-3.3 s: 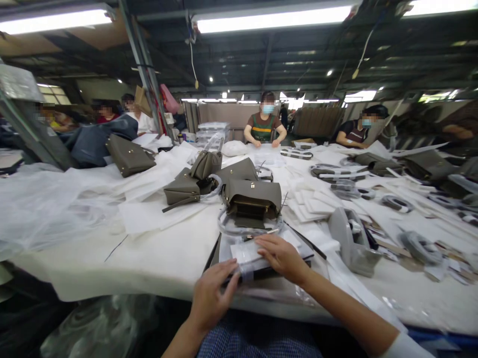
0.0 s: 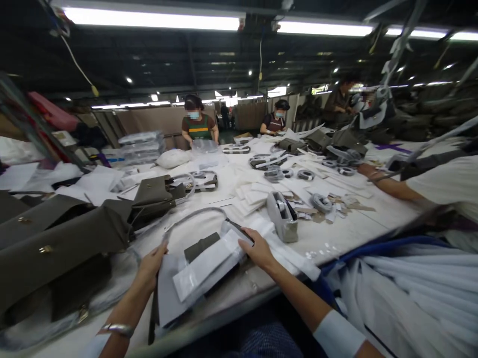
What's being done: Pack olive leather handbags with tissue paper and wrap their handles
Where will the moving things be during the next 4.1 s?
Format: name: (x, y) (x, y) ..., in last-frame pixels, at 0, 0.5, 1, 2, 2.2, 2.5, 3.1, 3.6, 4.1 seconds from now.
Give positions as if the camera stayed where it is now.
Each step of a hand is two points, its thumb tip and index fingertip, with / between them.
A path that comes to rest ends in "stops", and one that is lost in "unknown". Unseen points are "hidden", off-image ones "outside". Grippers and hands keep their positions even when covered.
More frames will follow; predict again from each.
coiled wrapped shoulder strap: (321, 203) (321, 203) (318, 195) (193, 245) (194, 244) (191, 247) (205, 231) (199, 237) (186, 222)
left hand: (168, 239)/(167, 251) (158, 260)/(157, 247) (156, 242)/(171, 240) (178, 232)/(190, 239) (177, 232)/(189, 237) (179, 230)/(192, 238) (197, 215)/(203, 230) (195, 223)/(203, 232) (181, 212)/(183, 214)
right hand: (241, 241)/(240, 229) (299, 202)/(298, 195) (319, 205)/(317, 198) (199, 260)/(190, 253) (197, 259)/(186, 255) (198, 259)/(186, 254) (212, 244)/(203, 240) (206, 249)/(195, 242) (272, 234)/(264, 226)

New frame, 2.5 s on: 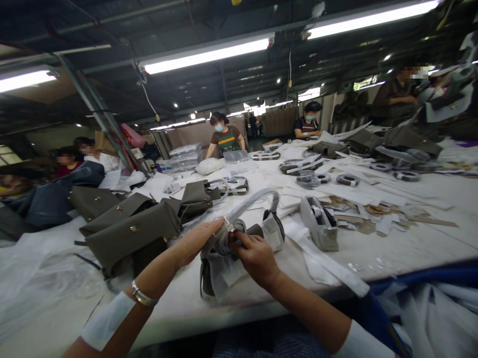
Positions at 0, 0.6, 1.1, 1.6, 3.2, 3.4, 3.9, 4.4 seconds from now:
coiled wrapped shoulder strap: (230, 237) (241, 225) (237, 229) (226, 214) (243, 230) (240, 227) (241, 221) (236, 224)
small cardboard band: hidden hidden hidden hidden (250, 225) (243, 223) (236, 217) (242, 222)
left hand: (224, 217)/(232, 228) (238, 206)/(242, 221) (237, 212)/(242, 222) (226, 204)/(226, 207) (244, 218)/(241, 228) (243, 222)/(242, 229) (242, 225)/(241, 219) (240, 220)/(220, 199)
right hand: (236, 247)/(227, 240) (249, 235)/(241, 231) (243, 238)/(235, 231) (307, 233)/(298, 224) (249, 232)/(245, 238) (246, 229)/(242, 233) (247, 223)/(245, 225) (260, 213)/(247, 224)

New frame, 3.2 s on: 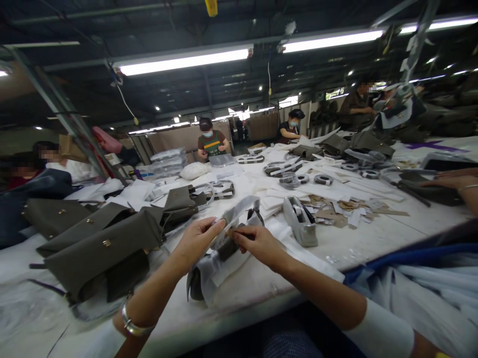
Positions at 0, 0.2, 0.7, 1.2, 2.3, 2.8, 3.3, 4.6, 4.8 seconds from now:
tissue-wrapped olive handbag: (223, 259) (220, 258) (223, 257) (222, 254) (225, 252) (228, 250) (226, 253) (228, 248) (227, 248)
coiled wrapped shoulder strap: (228, 234) (224, 232) (224, 226) (218, 230) (217, 231) (221, 229) (218, 234) (214, 229) (212, 229)
small cardboard band: (233, 229) (226, 227) (219, 221) (225, 226) (223, 230) (222, 229) (224, 229) (218, 228) (218, 228)
left hand: (227, 221)/(225, 232) (225, 226)/(226, 233) (225, 229)/(225, 223) (222, 224)/(203, 204) (220, 232)/(224, 226) (218, 244)/(221, 224) (221, 238)/(221, 223) (218, 234)/(213, 226) (217, 233)/(214, 227)
right hand: (232, 236)/(229, 242) (228, 233)/(225, 237) (230, 227)/(228, 229) (242, 216)/(230, 227) (229, 231)/(228, 238) (225, 231)/(229, 240) (228, 234)/(228, 238) (308, 240)/(313, 244) (303, 240)/(305, 242)

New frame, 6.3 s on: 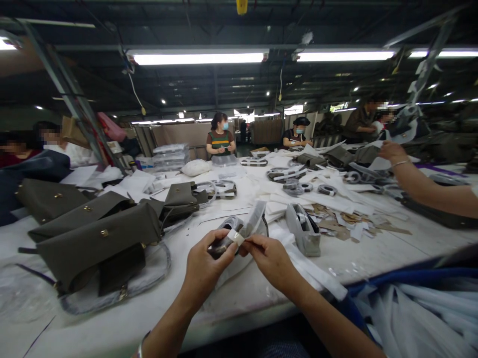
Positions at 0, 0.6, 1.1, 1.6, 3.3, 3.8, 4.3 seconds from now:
small cardboard band: (236, 237) (236, 237) (233, 233) (232, 219) (236, 222) stops
brown hang tag with string: hidden hidden hidden hidden hidden (370, 210) (358, 193)
left hand: (235, 245)/(232, 237) (235, 247)/(234, 241) (234, 240)/(226, 231) (211, 250)/(202, 232) unknown
right hand: (246, 244)/(241, 253) (243, 244)/(238, 245) (240, 234)/(232, 235) (247, 226)/(241, 224) (371, 223)/(365, 215) (370, 208)/(368, 208) (350, 191)/(350, 194)

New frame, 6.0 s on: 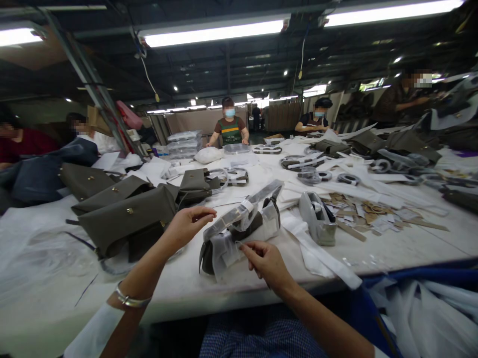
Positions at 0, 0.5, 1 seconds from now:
brown hang tag with string: (255, 265) (242, 260) (219, 269)
left hand: (217, 218)/(217, 215) (225, 233)/(226, 233) (195, 221)/(200, 215)
right hand: (242, 246)/(240, 252) (229, 230)/(227, 239) (223, 257)/(223, 249)

